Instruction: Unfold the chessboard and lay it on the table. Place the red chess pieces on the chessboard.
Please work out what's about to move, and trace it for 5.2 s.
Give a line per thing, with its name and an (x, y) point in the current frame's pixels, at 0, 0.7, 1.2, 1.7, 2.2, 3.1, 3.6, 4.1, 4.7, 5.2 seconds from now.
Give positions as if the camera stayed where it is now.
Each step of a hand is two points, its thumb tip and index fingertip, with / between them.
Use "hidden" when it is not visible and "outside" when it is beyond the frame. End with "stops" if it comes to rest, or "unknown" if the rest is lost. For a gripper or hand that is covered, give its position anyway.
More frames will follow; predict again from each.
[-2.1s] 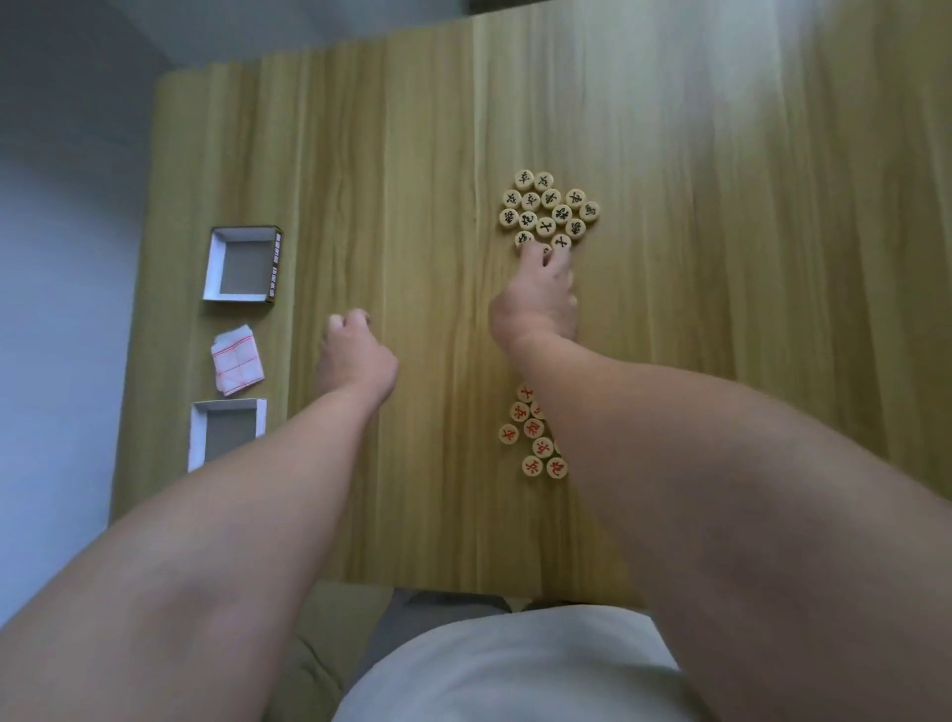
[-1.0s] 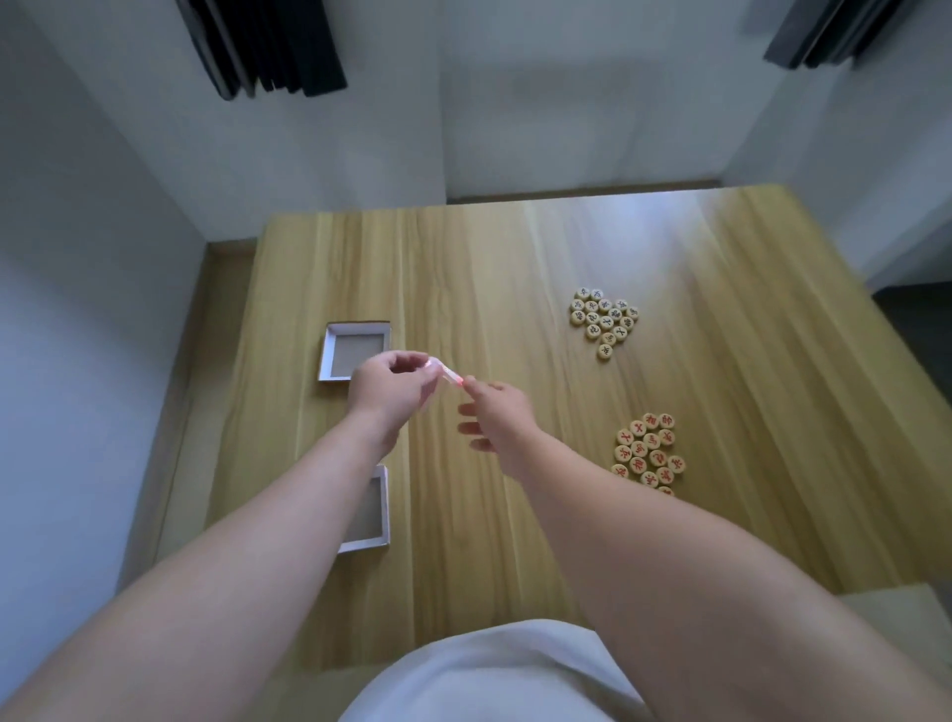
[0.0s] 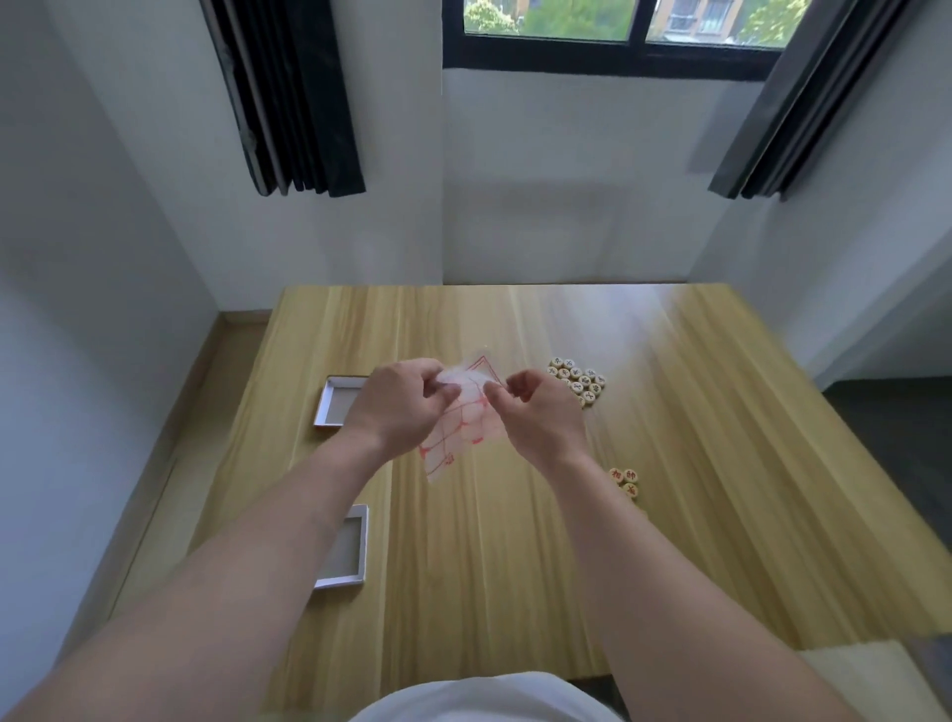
white chessboard sheet with red grid: (463, 412) (467, 425) (472, 427) (492, 473) (480, 459) (476, 430) stops
round wooden red chariot piece: (587, 522) (587, 522) (587, 522) (587, 522) (587, 522) (587, 522) (587, 522) (579, 529) (570, 537) (495, 572)
round wooden red soldier piece: (640, 517) (640, 517) (640, 517) (640, 517) (640, 517) hidden hidden (635, 516) (596, 548) (560, 577)
round wooden red chariot piece: (631, 492) (631, 492) (631, 492) (631, 492) (631, 492) (631, 492) (630, 491) (629, 491) (627, 510) (562, 560)
round wooden red general piece: (629, 475) (629, 475) (629, 475) (629, 475) (629, 475) (629, 475) (629, 475) (631, 473) (625, 496) (563, 543)
left hand: (459, 381)/(448, 395) (445, 401)/(431, 412) (426, 416)/(451, 415) (439, 465)/(448, 443) (442, 445)/(428, 414) (466, 455)/(452, 427) (553, 505)/(552, 466) (633, 522)/(611, 468) (644, 516)/(615, 475) (578, 556)/(553, 511)
right hand: (489, 381)/(501, 394) (523, 359)/(532, 382) (561, 372)/(557, 392) (572, 408)/(579, 427) (524, 450)/(530, 419) (513, 455)/(507, 437) (611, 497)/(606, 470) (645, 505)/(640, 477) (632, 486)/(624, 485) (577, 537)/(565, 531)

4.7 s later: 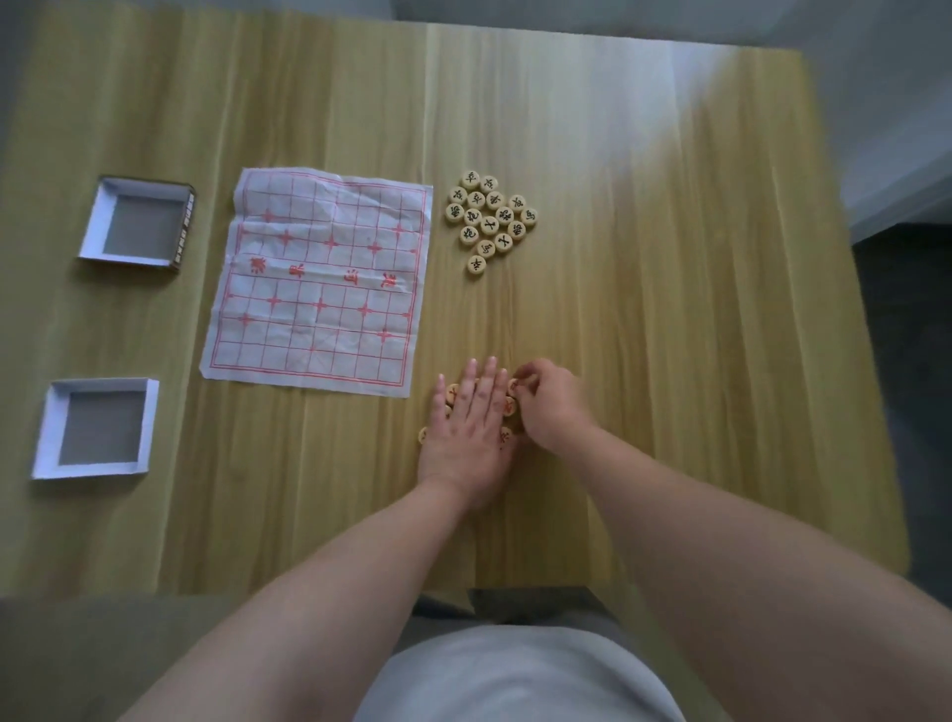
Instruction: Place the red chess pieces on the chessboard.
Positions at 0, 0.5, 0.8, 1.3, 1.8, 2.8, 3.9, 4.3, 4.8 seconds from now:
round wooden red chariot piece: (424, 435) (305, 477) (236, 480) (239, 476) stops
round wooden red soldier piece: (448, 454) (394, 484) (328, 490) stops
round wooden red chariot piece: (509, 406) (401, 464) (344, 472) stops
round wooden red general piece: (513, 387) (408, 444) (359, 456) stops
left hand: (518, 424)/(495, 367) (407, 473)/(392, 412) (341, 485)/(326, 418) (322, 464)/(310, 394) (241, 394)/(231, 365) (234, 409)/(231, 377) (258, 517)/(236, 443) (257, 530)/(233, 501) (262, 529)/(240, 506)
right hand: (521, 379)/(514, 375) (423, 442)/(417, 428) (392, 467)/(380, 441) (394, 480)/(397, 436) (377, 444)/(370, 382) (395, 443)/(385, 396) (344, 515)/(336, 475) (315, 516)/(313, 485) (312, 525)/(304, 487)

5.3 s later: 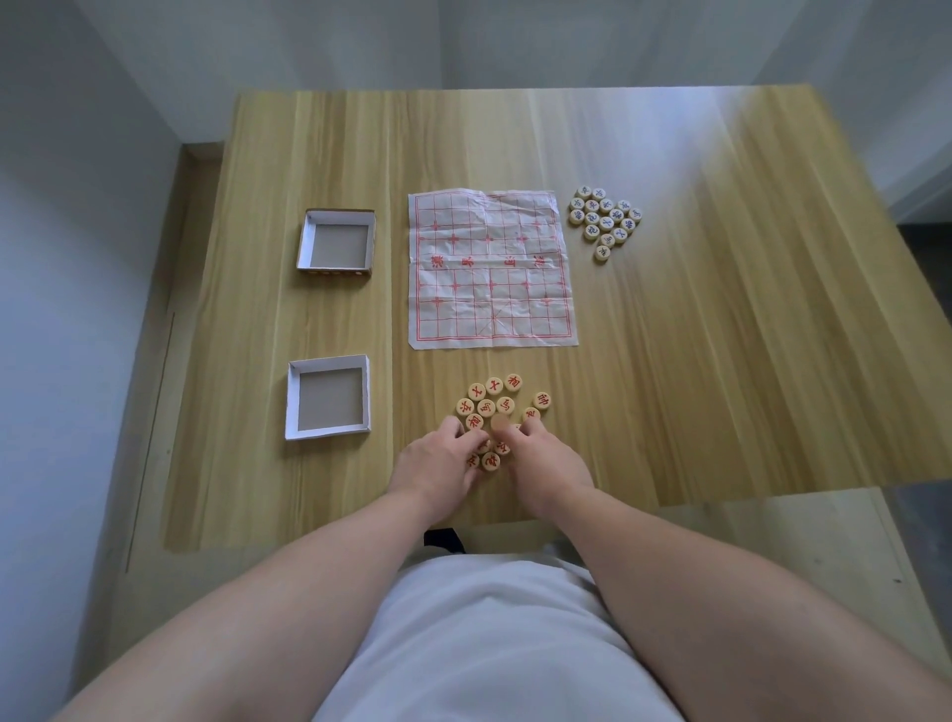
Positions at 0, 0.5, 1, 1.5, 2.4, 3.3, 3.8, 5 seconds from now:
round wooden red soldier piece: (501, 447) (506, 455) (506, 458) (504, 456) (503, 451) (474, 287) (459, 287) (455, 284)
left hand: (480, 464)/(485, 432) (467, 461)/(462, 445) (474, 461)/(457, 448) (477, 463)/(458, 446) (477, 460)/(466, 437) (422, 274)/(416, 271) (423, 285)/(415, 277) (439, 381)/(431, 372)
right hand: (527, 468)/(500, 428) (533, 456)/(517, 445) (525, 460)/(509, 445) (517, 458)/(514, 444) (511, 450)/(505, 434) (480, 282)/(475, 279) (457, 281)/(458, 275) (517, 376)/(517, 370)

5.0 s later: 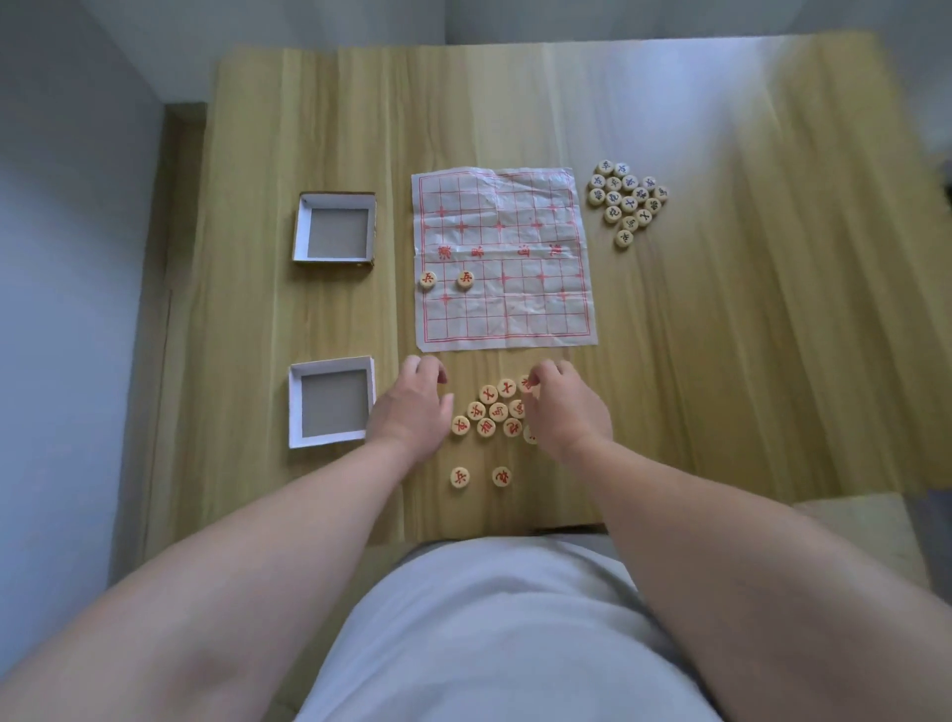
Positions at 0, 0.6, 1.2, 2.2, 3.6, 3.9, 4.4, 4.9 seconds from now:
round wooden red soldier piece: (460, 476) (460, 485) (479, 401) (503, 273) stops
round wooden red cannon piece: (501, 476) (501, 476) (501, 476) (501, 476) (501, 476) (501, 476) (493, 459) (479, 434)
round wooden red soldier piece: (530, 435) (534, 450) (552, 400) (547, 278) stops
round wooden red general piece: (558, 408) (558, 408) (558, 408) (558, 408) (558, 408) (558, 408) (558, 408) (539, 405)
left hand: (449, 391)/(441, 381) (474, 486)/(458, 467) (482, 402)/(475, 393) (505, 279)/(499, 266) (464, 413)/(459, 400) (483, 444)/(463, 433) (500, 452)/(468, 435) (433, 412)/(438, 400)
right hand: (533, 386)/(533, 378) (542, 452)/(540, 443) (562, 406)/(555, 393) (548, 276)/(546, 267) (555, 424)/(548, 411) (558, 443)/(552, 426) (567, 446)/(580, 424) (547, 426)/(553, 404)

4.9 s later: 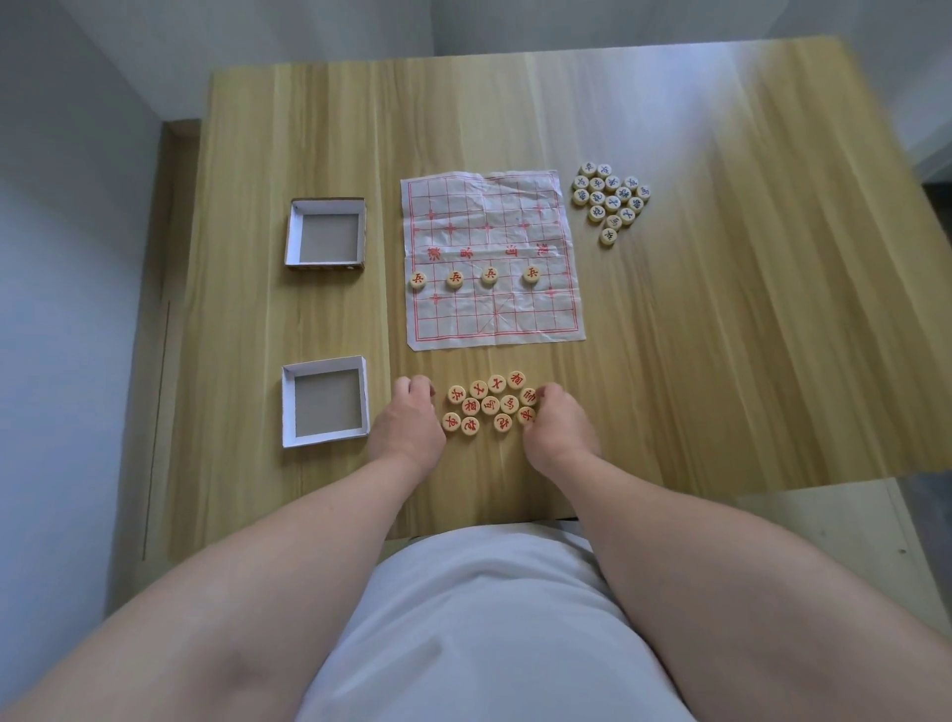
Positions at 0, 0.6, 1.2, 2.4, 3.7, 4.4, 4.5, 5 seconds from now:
left hand: (424, 406)/(428, 394) (452, 410)/(442, 397) (453, 409)/(445, 393) (450, 409)/(443, 398) (451, 401)/(455, 379) (452, 399)/(441, 385) (449, 399)/(438, 386) (446, 399)/(433, 388)
right hand: (536, 416)/(541, 395) (547, 431)/(543, 394) (555, 434)/(548, 397) (542, 423)/(539, 408) (531, 410)/(537, 394) (522, 397)/(513, 386) (533, 395)/(523, 375) (552, 393)/(551, 382)

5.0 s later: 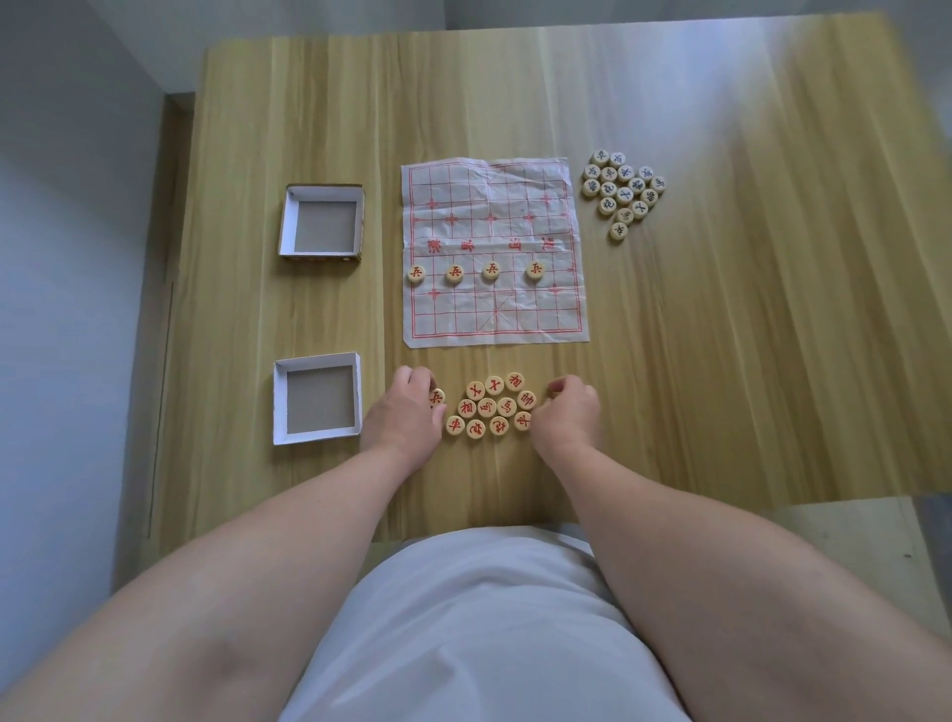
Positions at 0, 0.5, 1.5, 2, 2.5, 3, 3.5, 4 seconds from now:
round wooden red soldier piece: (436, 397) (437, 399) (453, 331) (493, 277) (567, 260) (577, 270) stops
round wooden red general piece: (527, 399) (544, 392) (498, 336) (494, 335) hidden hidden hidden (502, 335)
left hand: (442, 400)/(429, 388) (443, 402)/(430, 391) (458, 330)/(447, 324) (497, 281)/(484, 266) (574, 267)/(566, 255) (584, 278)/(574, 265) (575, 273)/(562, 249) (464, 339)/(456, 341)
right hand: (552, 397)/(552, 386) (549, 382)/(554, 386) (508, 322)/(504, 320) (507, 322)/(506, 324) (581, 327)/(586, 333) (585, 327)/(591, 328) (589, 330)/(593, 329) (571, 370)/(573, 367)

